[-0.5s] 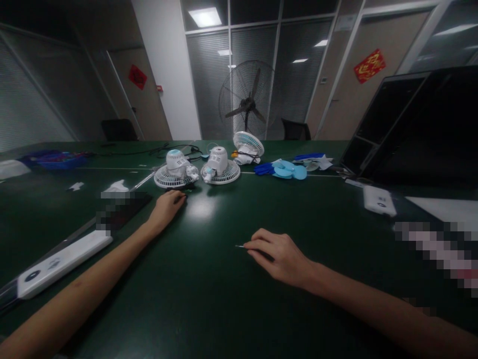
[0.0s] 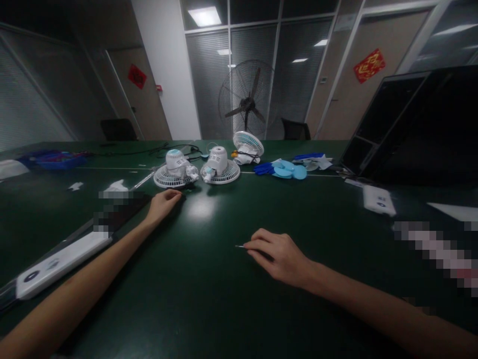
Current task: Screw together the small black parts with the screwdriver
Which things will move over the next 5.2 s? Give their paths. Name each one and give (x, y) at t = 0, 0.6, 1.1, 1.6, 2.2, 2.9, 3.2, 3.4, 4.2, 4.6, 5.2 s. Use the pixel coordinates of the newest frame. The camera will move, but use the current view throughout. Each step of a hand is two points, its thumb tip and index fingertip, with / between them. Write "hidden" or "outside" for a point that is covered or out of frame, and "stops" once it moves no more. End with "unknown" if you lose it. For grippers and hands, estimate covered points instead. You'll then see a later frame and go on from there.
small black part: (181, 196) (182, 197) (224, 229) (234, 247) (235, 251) (238, 254) (227, 237) (201, 208) (177, 198) stops
left hand: (182, 197)/(181, 196) (184, 200)/(186, 200) (220, 230)/(222, 227) (232, 253)/(239, 239) (234, 259)/(243, 240) (233, 263)/(245, 243) (219, 240)/(232, 225) (195, 211)/(203, 201) (165, 206)/(164, 205) (162, 209)/(162, 208) (175, 197)/(172, 196)

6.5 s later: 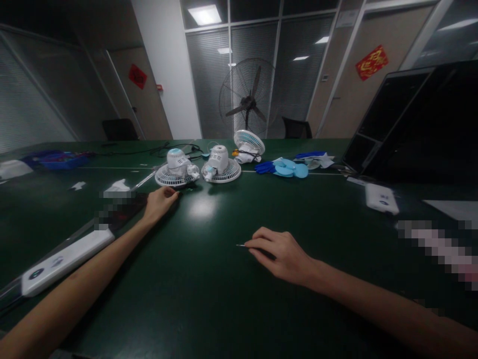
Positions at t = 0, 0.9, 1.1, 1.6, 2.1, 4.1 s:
small black part: (178, 194) (233, 241) (233, 242) (237, 245) (235, 247) (179, 196)
left hand: (179, 194)/(175, 195) (232, 242)/(234, 240) (231, 245)/(234, 242) (233, 251)/(239, 240) (235, 256)/(242, 240) (179, 278)/(195, 264)

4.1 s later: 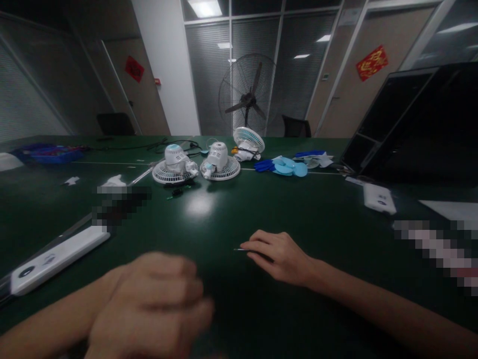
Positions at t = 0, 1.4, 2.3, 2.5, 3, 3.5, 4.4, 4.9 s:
small black part: (177, 193) (177, 193) (178, 191) (178, 191) (178, 192) (231, 235) (238, 249) (198, 202)
left hand: (177, 277)/(193, 263) (168, 200)/(167, 200) (176, 192)/(177, 188) (175, 191)/(177, 189) (179, 194)/(178, 189) (226, 238)/(234, 221) (236, 257)/(248, 235) (193, 205)/(200, 195)

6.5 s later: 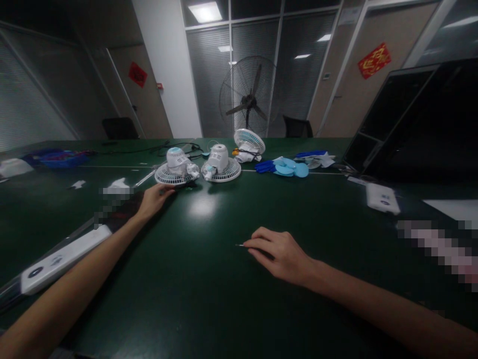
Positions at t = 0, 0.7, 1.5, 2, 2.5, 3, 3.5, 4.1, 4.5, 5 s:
small black part: (173, 191) (234, 244) (240, 252) (225, 235) (180, 194) (179, 193) (179, 193) (179, 193) (180, 193) (191, 199)
left hand: (175, 192)/(174, 189) (232, 249)/(241, 228) (236, 266)/(247, 235) (220, 235)/(225, 233) (179, 198)/(177, 193) (172, 201)/(171, 200) (171, 190)/(168, 189) (179, 193)/(178, 189) (181, 193)/(179, 191) (191, 202)/(192, 192)

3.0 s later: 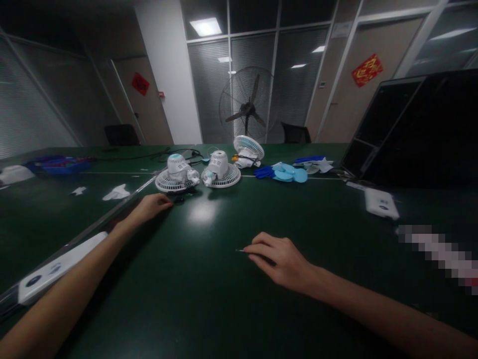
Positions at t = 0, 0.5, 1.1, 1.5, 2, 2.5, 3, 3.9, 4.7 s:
small black part: (178, 199) (178, 199) (180, 199) (180, 199) (191, 205) (235, 249) (236, 254) (236, 256) (181, 203)
left hand: (172, 207)/(171, 206) (172, 196)/(168, 196) (179, 199)/(179, 195) (181, 200)/(180, 197) (191, 208)/(192, 198) (232, 254)/(240, 235) (237, 262)/(246, 241) (231, 260)/(243, 241) (176, 207)/(173, 200)

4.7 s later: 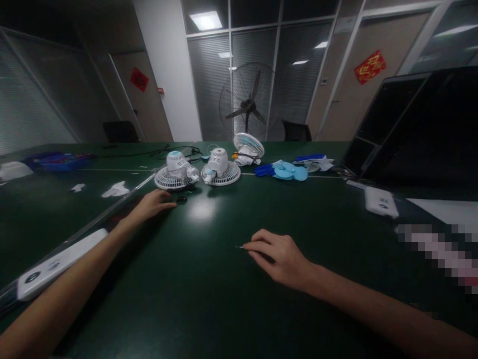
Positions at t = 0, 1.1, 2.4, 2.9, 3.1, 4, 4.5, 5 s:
small black part: (181, 200) (182, 198) (235, 247) (236, 254) stops
left hand: (176, 204)/(172, 197) (181, 197)/(179, 195) (234, 254)/(238, 247) (239, 263)/(241, 256) (238, 264)/(241, 257) (238, 260)/(241, 254) (239, 265)/(240, 257) (240, 268)/(245, 247)
right hand: (253, 254)/(243, 248) (253, 255)/(242, 248) (253, 255)/(243, 249) (250, 260)/(240, 254) (251, 263)/(240, 258) (252, 259)/(242, 254) (251, 259)/(240, 254) (250, 259)/(237, 252)

